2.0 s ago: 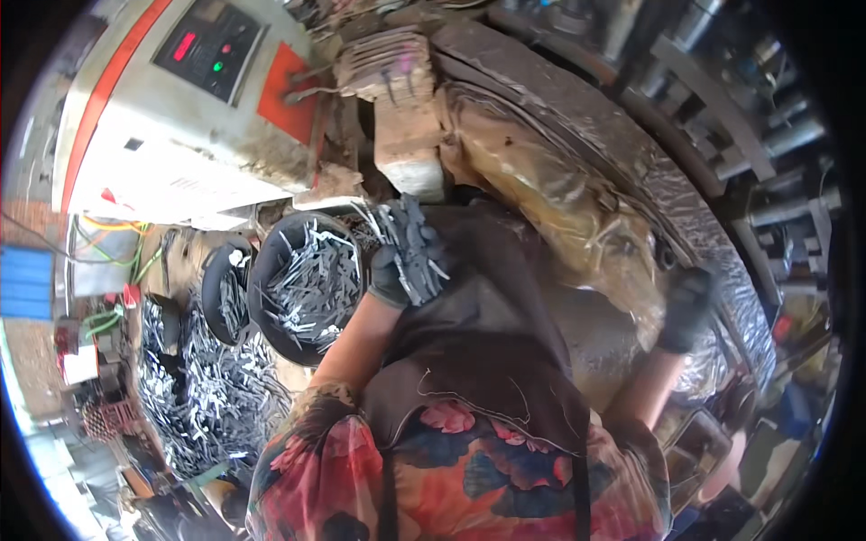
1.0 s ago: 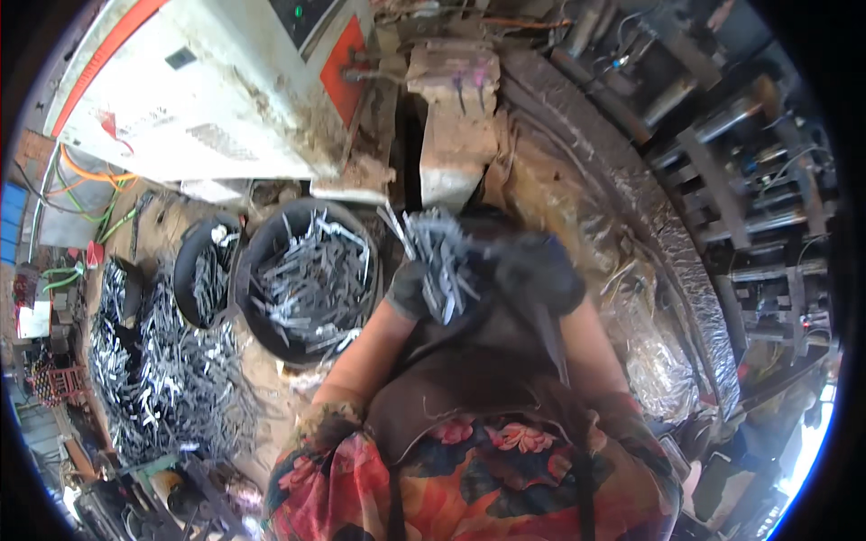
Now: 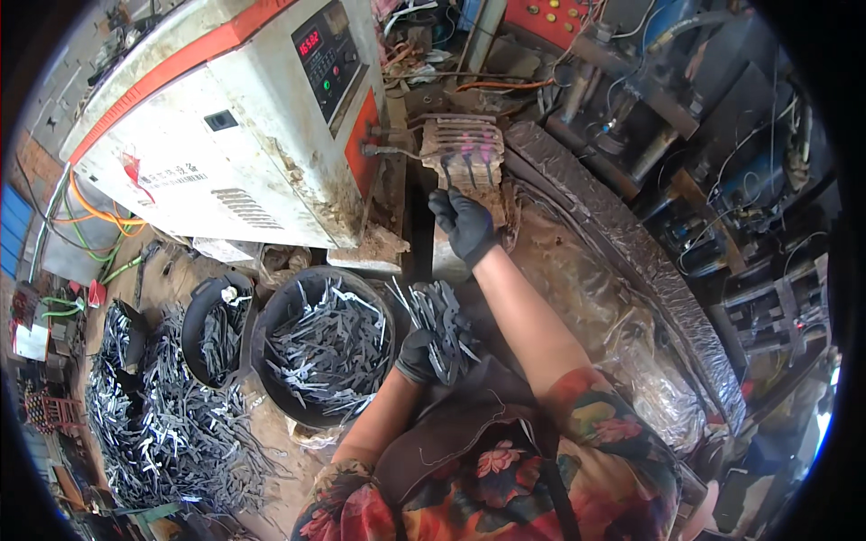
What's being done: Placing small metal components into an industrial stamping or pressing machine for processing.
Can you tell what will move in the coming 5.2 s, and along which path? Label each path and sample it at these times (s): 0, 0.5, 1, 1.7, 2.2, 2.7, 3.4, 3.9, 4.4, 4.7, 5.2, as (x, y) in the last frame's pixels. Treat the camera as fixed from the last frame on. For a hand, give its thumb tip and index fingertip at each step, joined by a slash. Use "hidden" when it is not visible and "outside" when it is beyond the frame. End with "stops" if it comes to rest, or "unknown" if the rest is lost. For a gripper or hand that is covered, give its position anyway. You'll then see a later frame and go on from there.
bunch of flat metal blanks: (441, 326) (445, 325) (418, 319) (427, 312) (416, 314) (442, 320) (439, 323) (449, 328) (465, 321) (458, 317) (452, 319)
flat metal plier blank: (487, 162) (488, 160) (666, 268) (754, 324) stops
flat metal plier blank: hidden hidden hidden hidden hidden (684, 248) (685, 229) hidden hidden hidden hidden
flat metal plier blank: hidden hidden hidden hidden hidden hidden hidden hidden hidden (492, 334) (496, 265)
left hand: (427, 335)/(452, 306) (427, 334)/(453, 306) (406, 305)/(433, 300) (420, 299)/(444, 288) (404, 302)/(428, 291) (434, 316)/(459, 297) (421, 315)/(447, 306) (439, 308)/(460, 303) (451, 326)/(481, 297) (447, 324)/(475, 287) (437, 326)/(459, 289)
right hand: (456, 185)/(439, 191) (483, 172)/(474, 191) (628, 311)/(622, 304) (742, 325)/(737, 321) (715, 399)/(698, 397) (703, 317)/(691, 309) (693, 233)/(683, 224) (713, 316)/(711, 311) (507, 337)/(506, 325) (495, 348)/(497, 339) (517, 301)/(505, 313)

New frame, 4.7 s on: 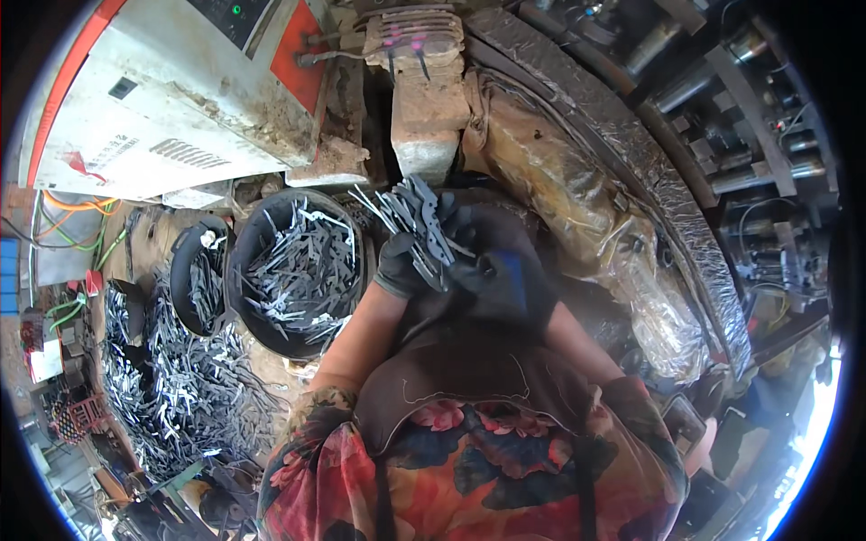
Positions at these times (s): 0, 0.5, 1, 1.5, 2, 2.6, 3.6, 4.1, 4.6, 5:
bunch of flat metal blanks: (418, 227) (413, 230) (411, 231) (411, 232) (407, 243) (415, 240) (397, 231) (399, 224) (435, 241) (438, 231)
flat metal plier blank: (391, 60) (391, 60) (391, 60) (393, 63) (656, 128) (712, 139) (749, 182) stops
flat metal plier blank: (453, 246) (452, 162) (450, 70) (443, 53) stops
left hand: (404, 237)/(438, 190) (394, 239)/(421, 194) (393, 241)/(412, 196) (393, 243)/(422, 207) (385, 239)/(408, 203) (392, 238)/(414, 206) (374, 221)/(402, 194) (387, 220)/(408, 187) (411, 240)/(431, 202) (421, 236)/(444, 187)
right hand: (462, 262)/(466, 250) (486, 205)/(473, 219) (463, 90)/(450, 113) (437, 64)/(415, 80) (643, 148)/(626, 139) (707, 147)/(695, 143) (747, 285)/(734, 270) (760, 266)/(753, 260) (754, 341)/(750, 348) (534, 222)/(515, 235)

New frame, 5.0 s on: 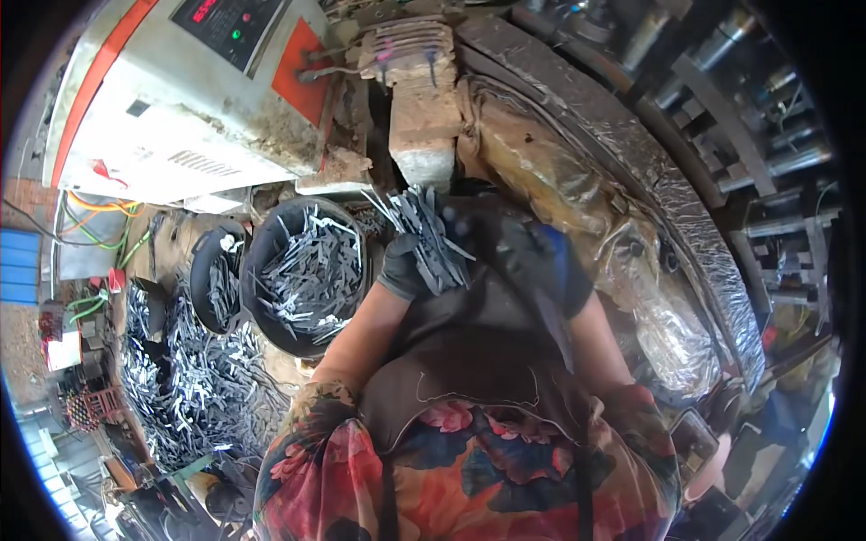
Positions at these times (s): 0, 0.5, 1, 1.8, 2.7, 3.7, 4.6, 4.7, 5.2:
bunch of flat metal blanks: (428, 237) (414, 245) (403, 244) (393, 242) (396, 253) (385, 239) (385, 242) (387, 244) (395, 248)
flat metal plier blank: (727, 155) (727, 155) (727, 155) (727, 155) (727, 155) (727, 155) (727, 155) (727, 155) (716, 128)
flat metal plier blank: (383, 70) (383, 70) (383, 70) (383, 70) (413, 145) (778, 267) stops
flat metal plier blank: hidden (444, 270) (491, 219) (421, 85) hidden (412, 67) stops
left hand: (410, 241)/(434, 194) (412, 253)/(436, 213) (389, 250)/(419, 215) (375, 249)/(416, 218) (367, 229)/(391, 207) (364, 230)/(396, 202) (362, 230)/(398, 204) (361, 232)/(397, 207) (362, 241)/(400, 215)
right hand: (522, 226)/(504, 240) (428, 206)/(442, 229) (533, 166)/(524, 179) (447, 116)/(437, 115) (441, 147)/(430, 153) (769, 271)/(765, 264) (724, 250)/(707, 245) (721, 221)/(704, 214) (706, 123)/(696, 116)

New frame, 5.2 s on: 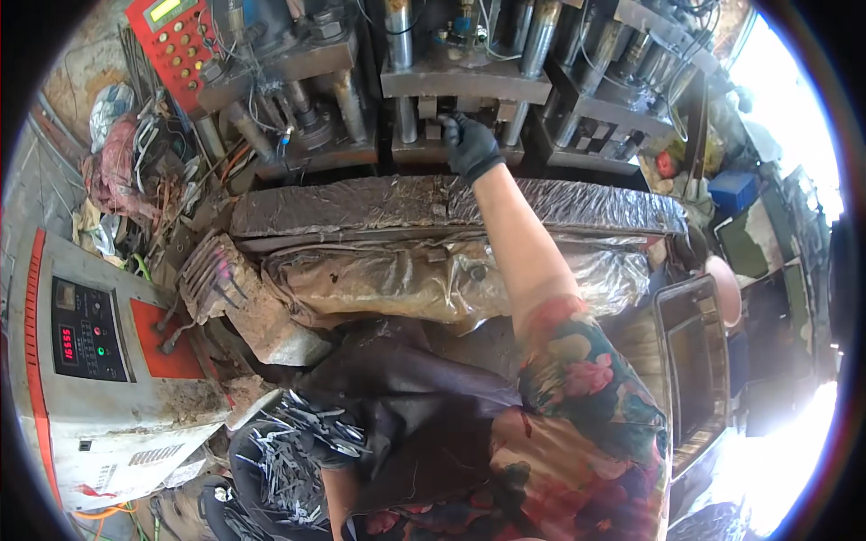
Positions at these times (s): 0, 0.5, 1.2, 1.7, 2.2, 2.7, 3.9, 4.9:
flat metal plier blank: (451, 115) (708, 335) hidden hidden hidden hidden hidden hidden
flat metal plier blank: (233, 277) (233, 277) (233, 277) (233, 277) (233, 277) (232, 283) (457, 121) (457, 121)
flat metal plier blank: hidden hidden (329, 415) (242, 340) (220, 320) (208, 313) stops
left hand: (297, 438)/(306, 399) (299, 402)/(311, 376) (318, 426)/(311, 381) (318, 434)/(312, 393) (313, 440)/(308, 397) (313, 439)/(307, 395) (312, 440)/(310, 399) (309, 417)/(309, 383)
right hand: (451, 110)/(440, 114) (669, 244)/(656, 246) (354, 397)/(354, 396) (293, 342)/(293, 362) (238, 323)/(238, 339) (236, 273)/(251, 306) (488, 142)/(473, 151) (605, 157)/(593, 154)

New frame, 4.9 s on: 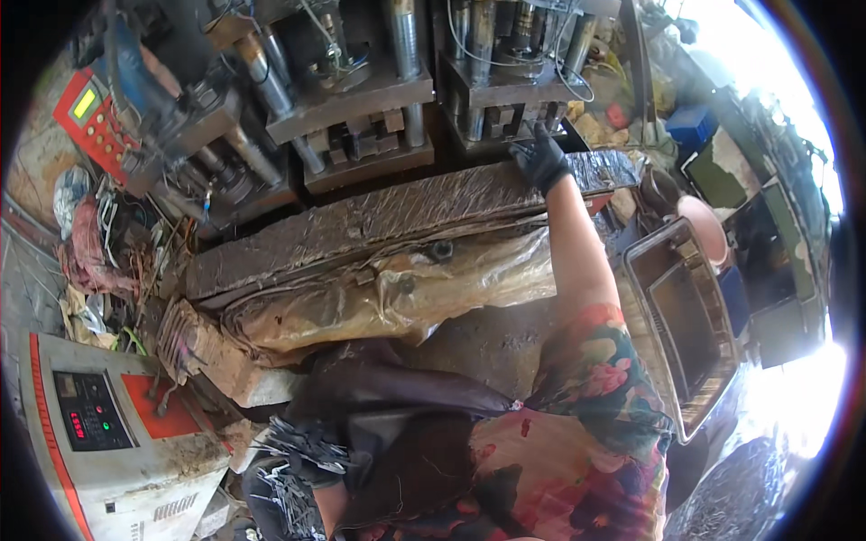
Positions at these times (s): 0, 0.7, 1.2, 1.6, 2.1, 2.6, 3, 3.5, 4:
flat metal plier blank: (187, 354) (187, 354) (187, 354) (187, 354) (187, 354) (187, 354) (187, 354) (193, 351) (466, 161)
flat metal plier blank: hidden hidden hidden hidden (318, 441) (217, 357) (207, 343) (200, 338) (200, 338)
left hand: (289, 450)/(284, 419) (291, 448)/(283, 419) (302, 447)/(301, 421) (302, 445)/(291, 413) (288, 463)/(272, 431) (288, 465)/(281, 432) (286, 469)/(281, 437) (289, 470)/(278, 433) (287, 461)/(282, 430)
right hand: (532, 126)/(521, 126) (536, 96)/(524, 104) (607, 157)/(598, 165) (323, 390)/(319, 390) (332, 434)/(342, 432) (244, 362)/(258, 379) (222, 343)/(232, 362) (207, 344)/(206, 356) (475, 197)/(460, 205)

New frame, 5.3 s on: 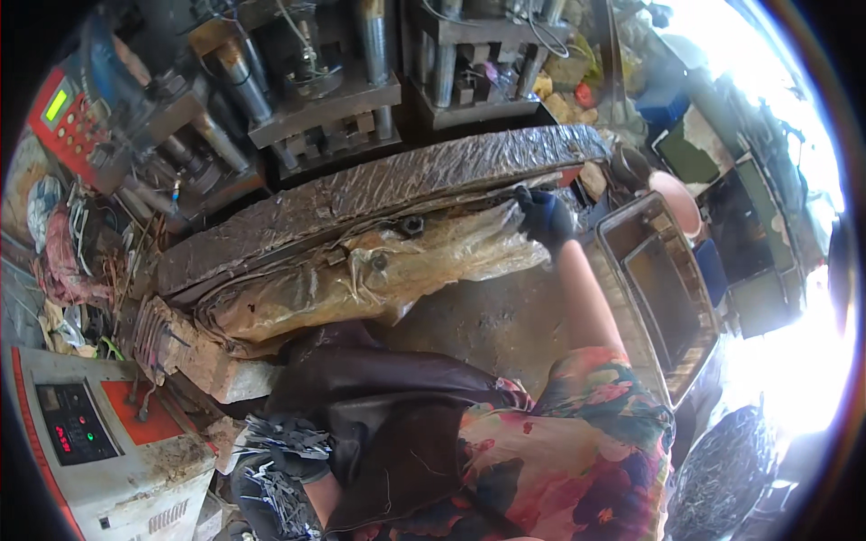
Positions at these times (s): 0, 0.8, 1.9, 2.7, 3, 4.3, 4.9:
bunch of flat metal blanks: (286, 438) (292, 442) (301, 430) (280, 452) (280, 457) (283, 458) (295, 455)
flat metal plier blank: (329, 143) (327, 125) hidden hidden hidden hidden hidden
flat metal plier blank: (164, 367) (164, 367) (164, 367) (164, 367) (164, 367) (164, 367) (262, 203)
flat metal plier blank: hidden hidden hidden (267, 434) (270, 448) (170, 353) (170, 353)
left hand: (275, 450)/(255, 416) (273, 452)/(275, 427) (309, 435)/(292, 402) (270, 463)/(263, 424) (271, 470)/(257, 432) (277, 467)/(265, 442) (278, 464)/(278, 445)
right hand: (515, 187)/(510, 203) (336, 111)/(322, 124) (248, 405)/(251, 400) (298, 404)/(299, 410) (302, 412)/(292, 415) (189, 355)/(192, 381) (291, 222)/(282, 240)

